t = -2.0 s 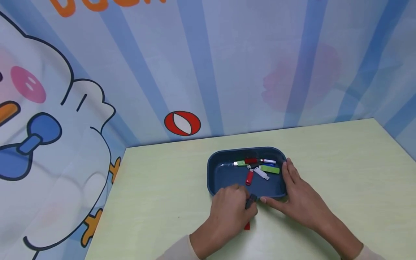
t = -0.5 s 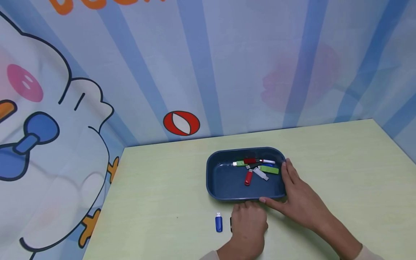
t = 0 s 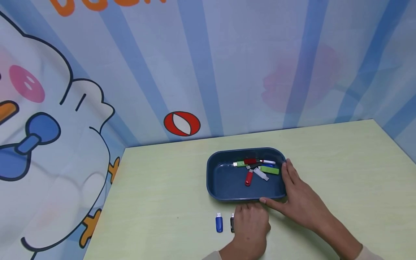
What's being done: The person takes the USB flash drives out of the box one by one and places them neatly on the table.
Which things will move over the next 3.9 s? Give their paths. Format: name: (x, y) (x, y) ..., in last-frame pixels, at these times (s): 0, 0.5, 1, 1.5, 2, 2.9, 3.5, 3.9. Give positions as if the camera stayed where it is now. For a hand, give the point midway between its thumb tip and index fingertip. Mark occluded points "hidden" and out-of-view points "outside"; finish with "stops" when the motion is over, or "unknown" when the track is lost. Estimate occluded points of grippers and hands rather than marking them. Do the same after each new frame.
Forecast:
left hand: (257, 212) (259, 214) (260, 215) (257, 216) (259, 217) (250, 187) (245, 176) (246, 174)

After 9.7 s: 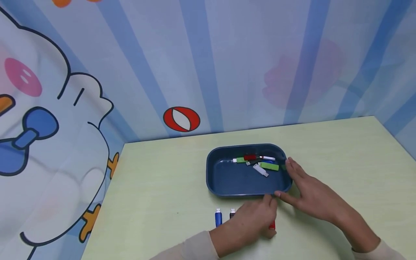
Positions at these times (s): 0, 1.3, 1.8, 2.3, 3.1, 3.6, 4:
left hand: (270, 213) (266, 212) (265, 212) (269, 213) (264, 182) (256, 169) unknown

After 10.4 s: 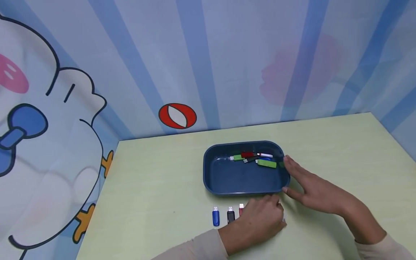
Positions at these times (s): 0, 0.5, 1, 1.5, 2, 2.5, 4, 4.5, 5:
left hand: (275, 208) (276, 211) (277, 211) (279, 208) (281, 195) (271, 176) (261, 160) stops

